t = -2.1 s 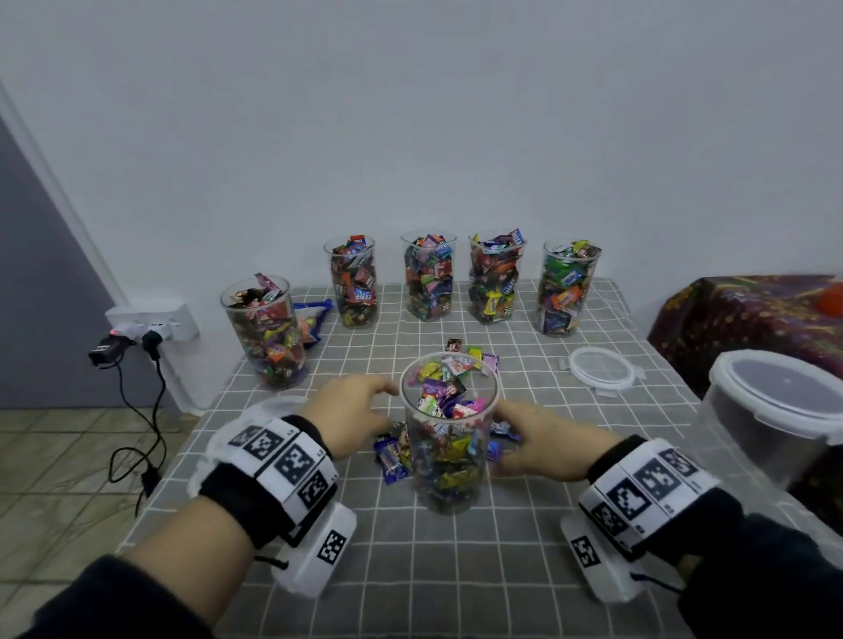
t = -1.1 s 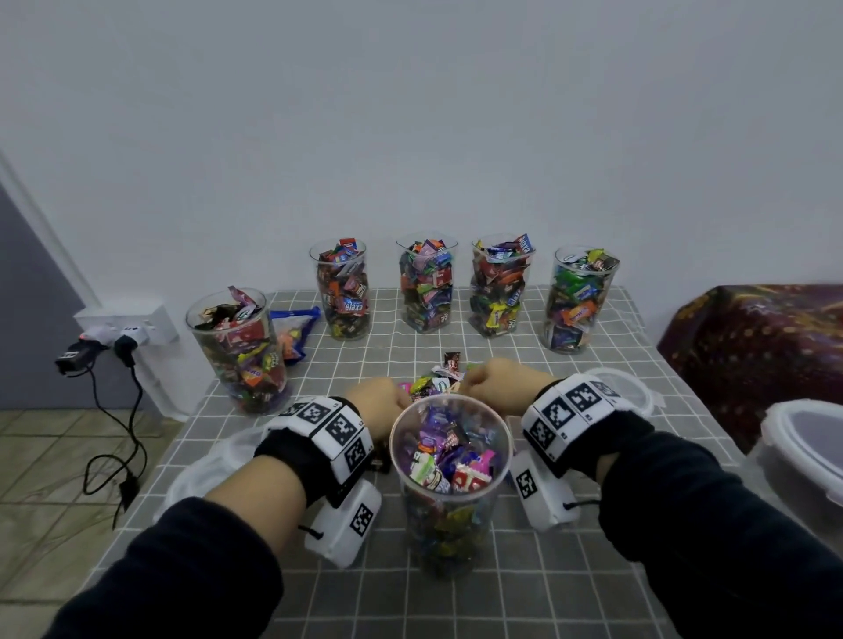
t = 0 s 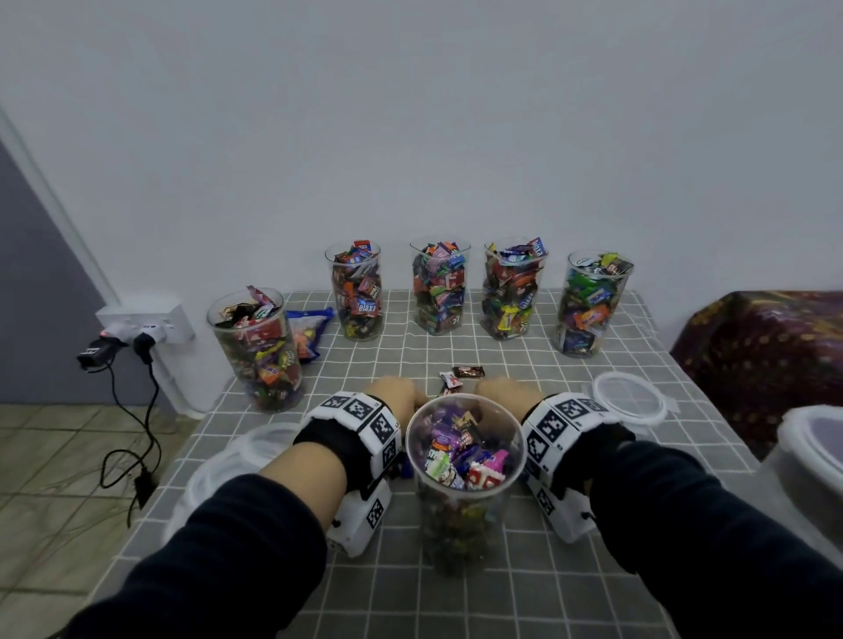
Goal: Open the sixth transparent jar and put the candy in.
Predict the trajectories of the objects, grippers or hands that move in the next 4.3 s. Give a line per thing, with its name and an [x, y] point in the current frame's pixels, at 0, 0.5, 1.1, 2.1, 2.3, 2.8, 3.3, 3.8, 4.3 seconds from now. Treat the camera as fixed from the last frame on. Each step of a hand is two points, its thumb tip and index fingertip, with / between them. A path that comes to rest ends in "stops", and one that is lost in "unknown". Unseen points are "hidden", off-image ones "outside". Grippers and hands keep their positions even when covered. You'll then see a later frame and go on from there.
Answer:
handful of mixed wrapped candies: hidden hidden [517, 400] [471, 420] [471, 402] [468, 425] hidden hidden hidden
handful of brown, pink and blue candies: hidden [411, 398] [415, 393] [416, 389] [414, 387] [447, 348] [452, 399] [481, 443] [456, 436]
left hand: [423, 417]/[421, 418] [412, 410]/[413, 417] [413, 390]/[413, 395] [414, 387]/[415, 393] [407, 379]/[412, 388] [439, 330]/[442, 329] [484, 398]/[494, 384] [481, 423]/[494, 422] [410, 357]/[432, 353]
right hand: [469, 416]/[471, 417] [493, 414]/[483, 416] [523, 400]/[498, 397] [455, 424]/[431, 399] [468, 415]/[450, 370] [451, 523]/[471, 406] [456, 509]/[472, 412] [462, 511]/[475, 418] [464, 521]/[471, 409]

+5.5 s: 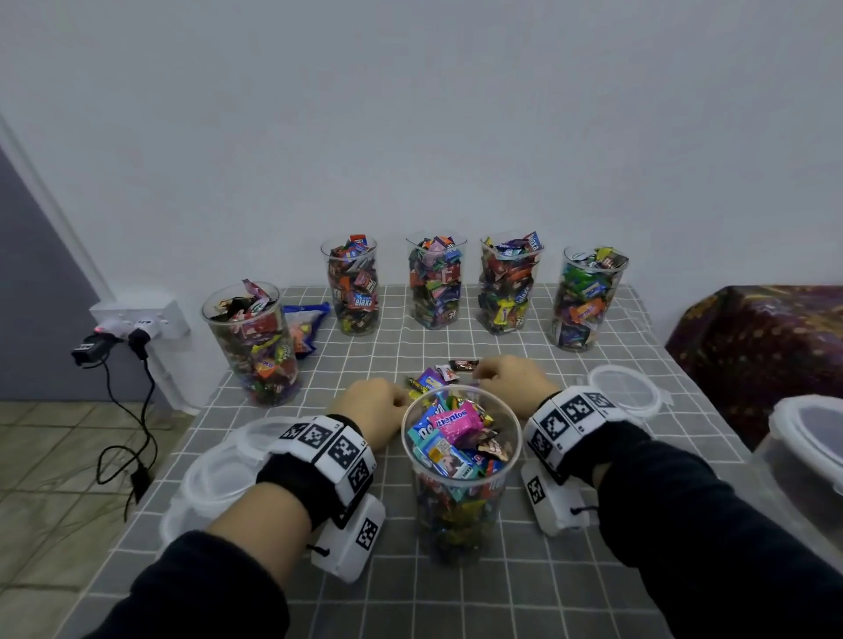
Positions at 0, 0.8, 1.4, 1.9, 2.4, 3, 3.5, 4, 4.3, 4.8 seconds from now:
handful of purple and blue candies: hidden hidden hidden [507, 370] [467, 415] [462, 474] [462, 474] [462, 474] hidden hidden
handful of brown wrapped candies: hidden hidden hidden [397, 380] [392, 372] [402, 359] [414, 357] [463, 421] [479, 432] [477, 440]

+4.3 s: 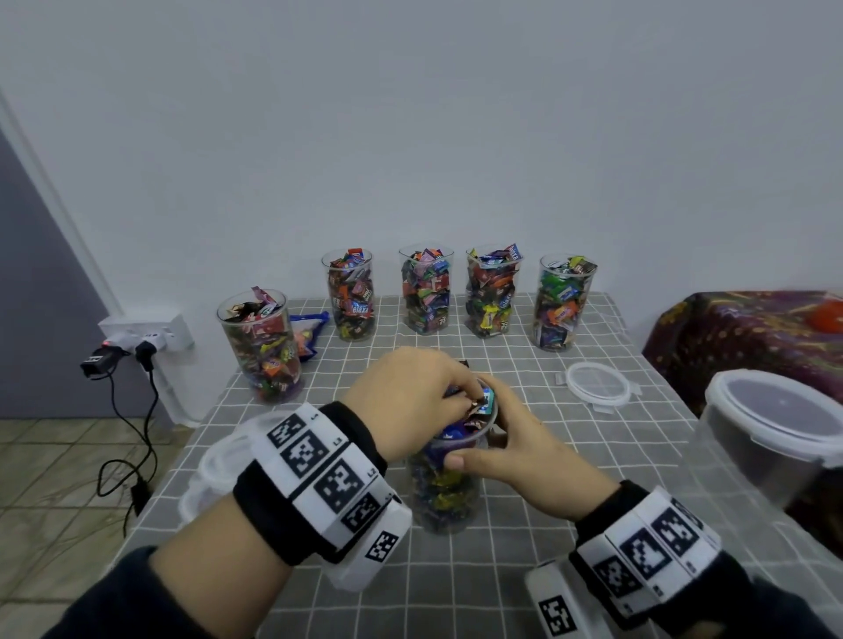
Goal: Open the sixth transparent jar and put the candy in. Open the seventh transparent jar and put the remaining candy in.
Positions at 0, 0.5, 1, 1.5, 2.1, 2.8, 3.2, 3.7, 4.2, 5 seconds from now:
clear jar full of candy: [447, 456] [445, 456] [445, 453] [445, 450] [444, 449] [353, 335] stops
clear plastic jar: [746, 464] [746, 464] [746, 464] [746, 464] [746, 464] [746, 464] [746, 464] [746, 464] [746, 464] [708, 438]
round white clip lid: [777, 410] [777, 410] [777, 410] [777, 410] [777, 410] [777, 410] [777, 410] [777, 410] [777, 410] [717, 381]
left hand: [468, 391]/[485, 385] [472, 416]/[485, 412] [450, 401]/[425, 332] [467, 461]/[425, 363] [467, 453]/[432, 374] [377, 310]/[326, 289] [369, 314]/[306, 289] [494, 307]/[449, 248] [753, 412]/[674, 316] [773, 434]/[720, 360]
right hand: [446, 460]/[450, 381] [446, 458]/[452, 377] [464, 486]/[459, 403] [502, 497]/[522, 439] [527, 533]/[520, 462] [506, 508]/[521, 489] [502, 527]/[519, 485] [516, 510]/[529, 535] [596, 564]/[596, 482] [592, 548]/[594, 498]

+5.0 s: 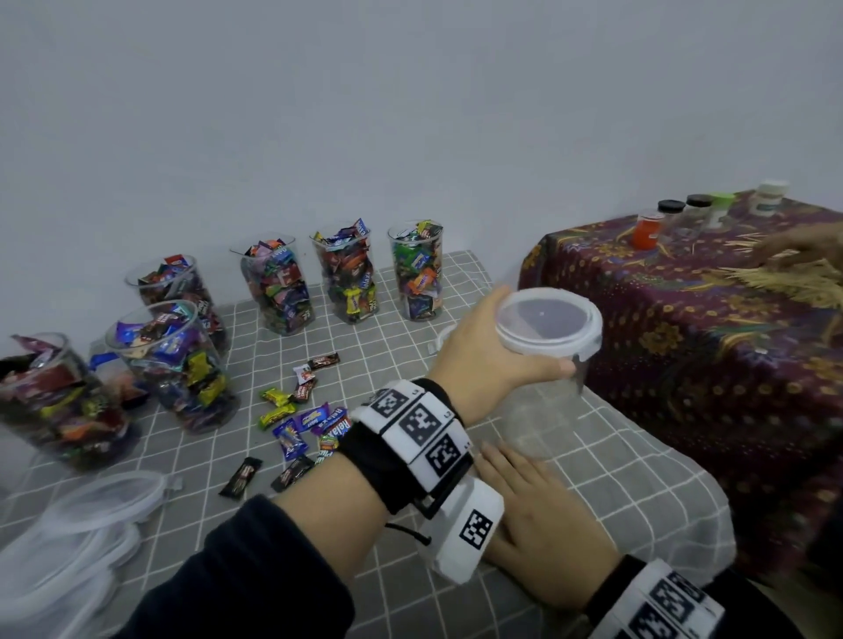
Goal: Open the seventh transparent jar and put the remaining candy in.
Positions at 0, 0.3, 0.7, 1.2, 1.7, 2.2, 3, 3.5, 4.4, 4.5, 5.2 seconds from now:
clear plastic jar: [543, 378] [441, 376] [335, 460] [339, 458] [333, 462] [331, 465] [332, 449] [316, 449] [307, 455] stops
round white clip lid: [547, 320] [429, 314] [320, 405] [326, 402] [319, 400] [320, 401] [319, 385] [292, 389] [298, 398] [298, 398] [284, 407]
left hand: [577, 367]/[534, 304] [454, 377]/[398, 285] [339, 474]/[292, 347] [363, 475]/[316, 381] [367, 470]/[318, 377] [358, 480]/[322, 381] [336, 459]/[318, 382] [335, 462]/[302, 376] [328, 474]/[313, 381] [330, 472]/[314, 381] [327, 475]/[323, 388]
right hand: [463, 516]/[470, 459] [459, 518]/[472, 453] [459, 521]/[460, 432] [420, 478]/[431, 381] [382, 496]/[341, 395] [391, 485]/[354, 398] [384, 391]/[319, 356] [335, 436]/[320, 395] [354, 416]/[332, 387] [353, 417]/[333, 390] [262, 460]/[277, 366]

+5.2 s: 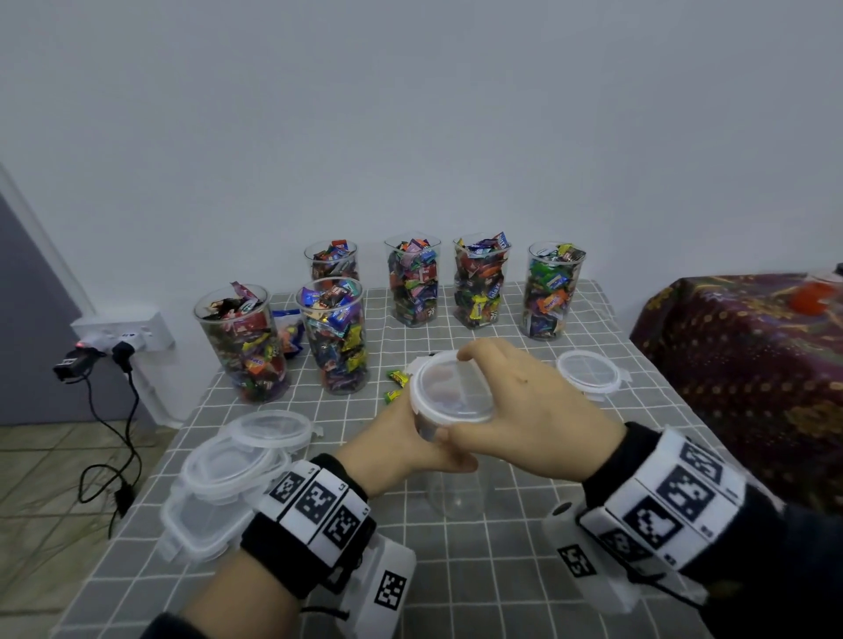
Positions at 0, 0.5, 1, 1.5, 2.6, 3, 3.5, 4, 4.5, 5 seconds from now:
round white clip lid: [456, 387] [531, 322] [580, 364] [565, 362] [583, 371] stops
handful of blue and dark candies: hidden hidden hidden hidden [455, 427] [457, 436] [476, 436] [515, 331] [451, 395] [459, 503]
handful of blue and yellow candies: hidden hidden hidden hidden [413, 401] [412, 444] [407, 441] [389, 369] [397, 316] [432, 326]
left hand: [477, 457]/[472, 381] [475, 469]/[455, 372] [475, 469]/[453, 379] [456, 487]/[430, 374] [430, 430]/[428, 407] [407, 472]/[426, 427] [389, 446]/[401, 440] [393, 376]/[406, 375] [408, 332]/[423, 324] [442, 345]/[458, 336]
right hand: [434, 427]/[449, 351] [501, 354]/[538, 298] [558, 382]/[595, 352] [540, 362]/[561, 334] [432, 405]/[418, 397] [478, 423]/[473, 388] [470, 441]/[465, 432] [511, 341]/[499, 333] [459, 400]/[430, 390] [464, 434]/[472, 332]

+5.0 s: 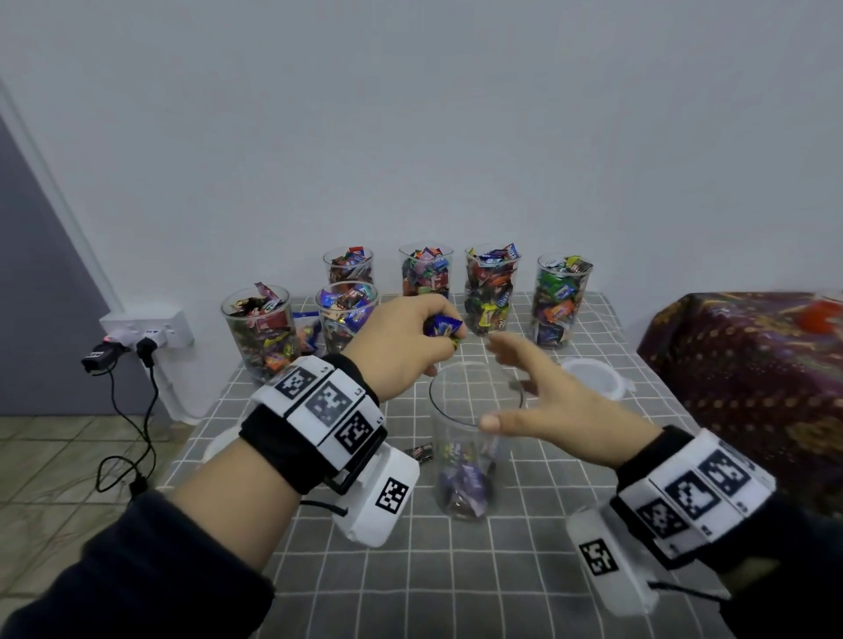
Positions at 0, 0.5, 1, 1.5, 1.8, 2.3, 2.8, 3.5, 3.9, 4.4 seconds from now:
clear plastic jar: [472, 441] [470, 445] [415, 449] [346, 446] [338, 444] [373, 417] [394, 410] [415, 405] stops
handful of blue and dark candies: [465, 487] [465, 487] [407, 498] [329, 492] [324, 486] [362, 457] [382, 451] [403, 447] [407, 447] hidden
handful of blue and yellow candies: [444, 327] [476, 395] [411, 468] [334, 464] [328, 460] [364, 433] [384, 428] [405, 423] [408, 424] hidden
few dark wrapped candies: [419, 453] [419, 453] hidden hidden hidden [445, 456] [450, 454] [509, 402] [428, 330] [410, 437]
yellow-green wrapped candy: hidden hidden hidden hidden hidden [456, 450] [480, 462] [519, 482] stops
left hand: [452, 345]/[468, 336] [495, 394]/[509, 362] [436, 440]/[407, 344] [355, 449]/[344, 355] [343, 436]/[332, 354] [386, 405]/[370, 339] [418, 400]/[386, 332] [433, 390]/[404, 329] [448, 394]/[406, 329] [443, 389]/[407, 328]
right hand: [471, 426]/[481, 334] [465, 449]/[473, 363] [405, 454]/[429, 377] [393, 478]/[361, 429] [394, 468]/[348, 444] [471, 451]/[437, 436] [448, 455]/[445, 435] [511, 404]/[503, 403] [429, 334]/[417, 329] [478, 354]/[471, 357]

